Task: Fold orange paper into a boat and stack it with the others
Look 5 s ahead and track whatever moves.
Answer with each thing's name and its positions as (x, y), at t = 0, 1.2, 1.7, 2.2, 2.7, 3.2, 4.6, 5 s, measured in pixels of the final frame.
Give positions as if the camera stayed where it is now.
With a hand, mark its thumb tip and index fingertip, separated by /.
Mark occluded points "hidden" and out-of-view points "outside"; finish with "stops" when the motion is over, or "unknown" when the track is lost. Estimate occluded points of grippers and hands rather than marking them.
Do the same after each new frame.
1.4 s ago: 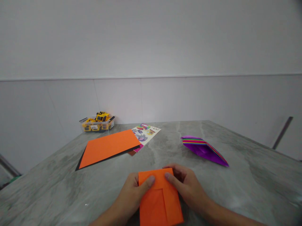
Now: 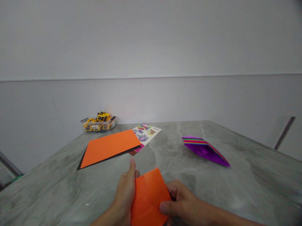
folded orange origami paper: (150, 198) (155, 188) (154, 174) (161, 192) (159, 193) (158, 192) (154, 178) (156, 181)
left hand: (136, 157)/(135, 182) (138, 158)/(144, 167) (152, 171)/(153, 165) (165, 185)/(167, 177) (149, 165)/(159, 174) (148, 166)/(154, 171) (145, 167)/(148, 153) (158, 199)/(153, 179)
right hand: (159, 212)/(156, 221) (166, 186)/(156, 180) (175, 169)/(166, 156) (165, 177)/(164, 159) (163, 181)/(160, 162) (166, 183)/(157, 170) (173, 188)/(160, 181) (173, 188)/(160, 182)

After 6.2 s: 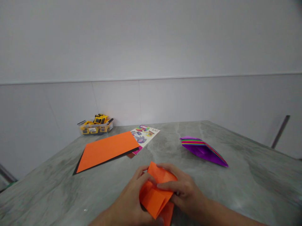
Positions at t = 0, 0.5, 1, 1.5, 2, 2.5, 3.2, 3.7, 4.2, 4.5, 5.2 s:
folded orange origami paper: (158, 193) (158, 194) (158, 196) (157, 199) (157, 201) (157, 204) (155, 199) (157, 204) (158, 208) stops
left hand: (162, 220)/(161, 187) (159, 204)/(158, 182) (156, 187)/(158, 202) (156, 186)/(158, 202) (152, 182)/(151, 202) (153, 185)/(150, 205) (157, 195)/(162, 201) (153, 188)/(153, 209) (153, 189)/(152, 210) stops
right hand: (163, 191)/(156, 189) (162, 207)/(158, 181) (160, 192)/(160, 187) (160, 197)/(158, 190) (161, 191)/(155, 191) (164, 186)/(162, 199) (170, 184)/(163, 198) (170, 179)/(176, 201) (165, 189)/(175, 204) (167, 194)/(180, 203) (171, 183)/(182, 200)

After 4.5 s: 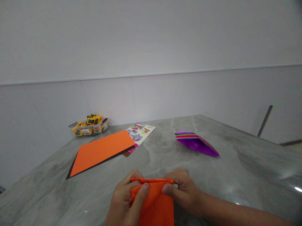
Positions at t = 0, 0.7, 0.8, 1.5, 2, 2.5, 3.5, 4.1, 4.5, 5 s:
folded orange origami paper: (154, 203) (154, 203) (154, 203) (163, 208) (154, 186) (155, 177) (154, 174) (154, 174) (153, 179) (153, 178)
left hand: (147, 185)/(148, 204) (147, 184)/(146, 205) (146, 183)/(145, 204) (153, 190)/(142, 206) (141, 172)/(138, 188) (154, 180)/(159, 197) (153, 178)/(156, 193) (153, 178)/(159, 190) (157, 185)/(163, 193) (155, 184)/(163, 191)
right hand: (161, 188)/(175, 195) (165, 178)/(177, 193) (166, 177)/(177, 192) (164, 170)/(179, 189) (169, 159)/(162, 173) (158, 173)/(162, 191) (155, 185)/(160, 195) (158, 189)/(162, 200) (160, 199)/(162, 204) (162, 193)/(164, 207)

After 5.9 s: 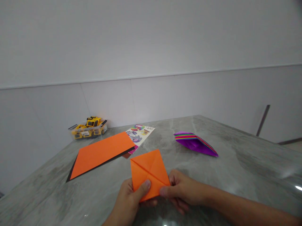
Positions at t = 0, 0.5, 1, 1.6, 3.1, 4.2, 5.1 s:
folded orange origami paper: (150, 175) (149, 174) (152, 175) (152, 177) (149, 175) (148, 173) (159, 191)
left hand: (152, 179)/(157, 181) (152, 179)/(156, 179) (153, 178)/(161, 185) (150, 178)/(160, 192) (146, 173)/(147, 188) (145, 169)/(152, 176) (159, 192)/(156, 202)
right hand: (158, 192)/(173, 204) (162, 180)/(171, 207) (163, 180)/(172, 206) (164, 184)/(173, 206) (156, 193)/(171, 209) (160, 199)/(166, 211) (160, 206)/(152, 204)

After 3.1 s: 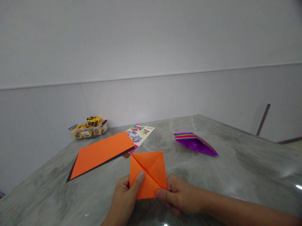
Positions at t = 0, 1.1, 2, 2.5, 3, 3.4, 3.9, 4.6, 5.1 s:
folded orange origami paper: (148, 175) (148, 172) (158, 191) (156, 196) (154, 195) (154, 196) (154, 196) (151, 193) (151, 193)
left hand: (145, 172)/(146, 188) (144, 169)/(151, 176) (158, 192)/(156, 202) (160, 198)/(158, 206) (157, 195)/(157, 199) (156, 195)/(156, 199) (155, 191)/(154, 197) (150, 181)/(149, 190) (146, 178)/(141, 189)
right hand: (155, 193)/(171, 208) (159, 198)/(165, 210) (159, 205)/(151, 203) (158, 209)/(152, 212) (156, 210)/(146, 210) (156, 211)/(145, 210) (157, 209)/(145, 205) (155, 207)/(142, 206) (154, 207)/(144, 206)

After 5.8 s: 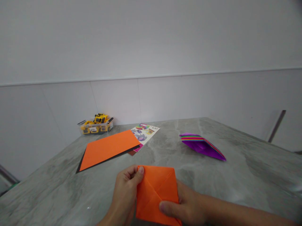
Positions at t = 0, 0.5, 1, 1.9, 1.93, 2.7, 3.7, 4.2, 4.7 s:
folded orange origami paper: (158, 194) (162, 189) (152, 185) (148, 175) (147, 174) (150, 177) (152, 175) (154, 177) (152, 172)
left hand: (149, 167)/(148, 176) (155, 172)/(156, 179) (143, 161)/(148, 173) (154, 173)/(152, 172) (153, 172)/(151, 171) (153, 172)/(153, 173) (154, 171)/(154, 175) (155, 172)/(157, 177) (155, 171)/(156, 171)
right hand: (161, 208)/(149, 207) (166, 203)/(153, 196) (157, 191)/(164, 209) (161, 178)/(165, 199) (161, 177)/(164, 199) (157, 192)/(172, 216) (156, 192)/(167, 214) (159, 198)/(171, 223) (164, 171)/(163, 186)

